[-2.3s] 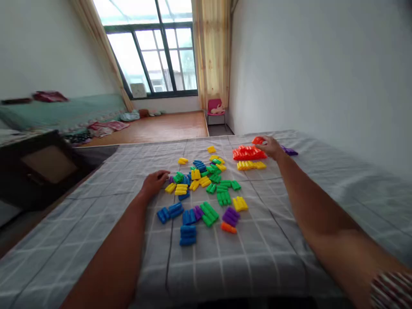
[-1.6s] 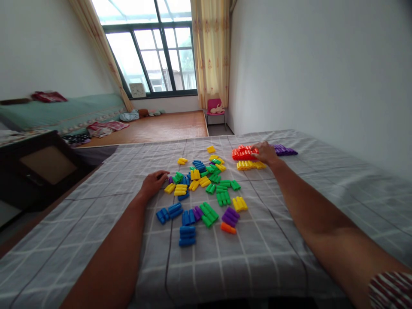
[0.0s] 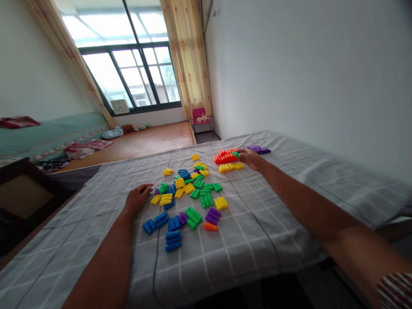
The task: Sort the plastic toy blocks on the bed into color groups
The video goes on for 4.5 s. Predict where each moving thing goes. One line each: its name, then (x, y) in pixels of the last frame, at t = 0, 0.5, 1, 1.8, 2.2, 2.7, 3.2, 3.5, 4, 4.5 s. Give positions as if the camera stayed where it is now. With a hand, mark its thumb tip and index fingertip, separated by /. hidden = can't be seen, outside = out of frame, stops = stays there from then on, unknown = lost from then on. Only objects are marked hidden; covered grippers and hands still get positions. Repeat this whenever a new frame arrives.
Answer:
green toy block: (236, 154) (261, 163) stops
green toy block: (199, 179) (199, 179) (199, 179) (205, 186) (214, 180) (255, 147) (268, 161) stops
yellow toy block: (221, 203) (221, 203) (221, 203) (221, 203) (221, 203) (221, 203) (221, 203) (221, 203) (222, 204) (244, 159)
right hand: (237, 154)/(236, 153) (260, 168)/(257, 155) (261, 164)/(258, 158) (211, 191)/(205, 186) (217, 183)/(213, 177) (256, 150)/(255, 146) (269, 164)/(264, 159) (269, 163)/(264, 158) (222, 200)/(217, 197) (242, 162)/(240, 156)

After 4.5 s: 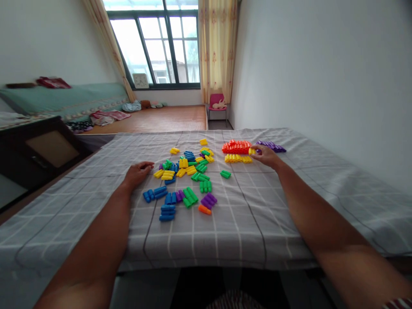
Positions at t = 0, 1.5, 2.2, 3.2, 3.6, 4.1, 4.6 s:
yellow toy block: (252, 152) (243, 158) (243, 158) (243, 158) (243, 158) hidden hidden
yellow toy block: (191, 170) (191, 170) (230, 158) (230, 164) stops
yellow toy block: (183, 163) (183, 163) (183, 163) (183, 163) (183, 165) (229, 157) (240, 165)
right hand: (249, 155)/(249, 149) (194, 173)/(192, 170) (232, 154)/(235, 155) (218, 171)/(225, 172) (187, 170)/(184, 163) (232, 163)/(231, 154) (243, 170)/(243, 165)

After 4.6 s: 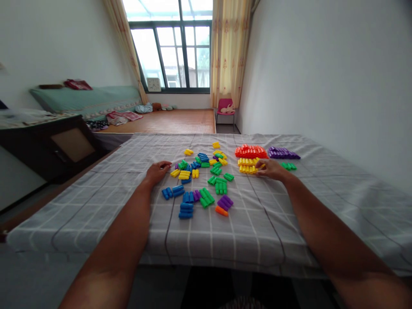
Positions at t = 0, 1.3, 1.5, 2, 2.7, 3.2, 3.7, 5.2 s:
yellow toy block: (213, 161) (214, 156) (212, 159) (232, 155) (262, 170) (259, 168) hidden (261, 170)
yellow toy block: (218, 153) (218, 153) (218, 153) (218, 153) (218, 153) (218, 153) (218, 154) (270, 170)
right hand: (257, 174)/(256, 169) (206, 154)/(207, 150) (206, 155)/(208, 153) (231, 154)/(231, 153) (260, 169)/(266, 169) (259, 175)/(265, 172) (223, 155)/(221, 153) (269, 161)/(269, 161)

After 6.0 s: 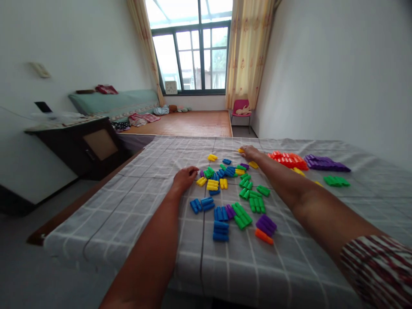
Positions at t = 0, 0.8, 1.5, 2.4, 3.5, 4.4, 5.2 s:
yellow toy block: (242, 151) (280, 172) (277, 174) hidden hidden hidden hidden
yellow toy block: (254, 165) (254, 165) (254, 165) (291, 173) (289, 174) hidden hidden
yellow toy block: (240, 172) (240, 172) (240, 172) (240, 172) (238, 169) (302, 170) (304, 176)
right hand: (242, 156)/(240, 151) (285, 175)/(284, 171) (268, 164)/(265, 163) (291, 177)/(298, 175) (240, 172)/(236, 170) (309, 174)/(302, 167) (308, 182)/(301, 177)

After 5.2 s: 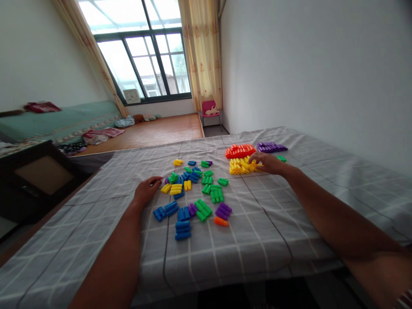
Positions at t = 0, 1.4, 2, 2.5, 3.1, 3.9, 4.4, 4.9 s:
yellow toy block: (178, 162) (178, 162) (178, 162) (178, 165) (174, 160) (256, 163) stops
right hand: (256, 167)/(251, 165) (255, 167)/(253, 165) (201, 166)/(198, 165) (181, 167)/(175, 167) (177, 165)/(172, 159) (261, 168)/(256, 161) (263, 162)/(259, 161) (265, 162)/(259, 161)

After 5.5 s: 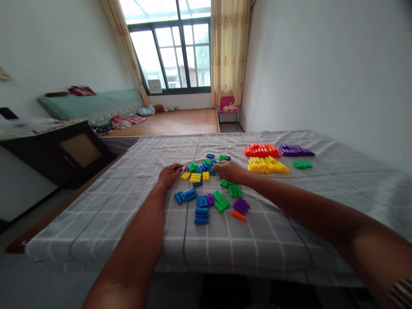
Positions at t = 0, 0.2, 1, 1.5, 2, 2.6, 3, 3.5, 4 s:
yellow toy block: (196, 178) (195, 179) (282, 155) (278, 161) (277, 161) (277, 161) (277, 161) (277, 161) hidden
yellow toy block: (206, 176) (206, 176) (206, 176) (206, 176) (206, 176) (206, 176) (208, 178) (216, 171) (278, 157)
right hand: (219, 174)/(212, 173) (206, 176)/(192, 180) (286, 152)/(281, 152) (282, 159)/(278, 158) (283, 159)/(280, 157) (281, 153)/(278, 153) (214, 177)/(205, 180) (219, 170)/(219, 168) (281, 154)/(283, 158)

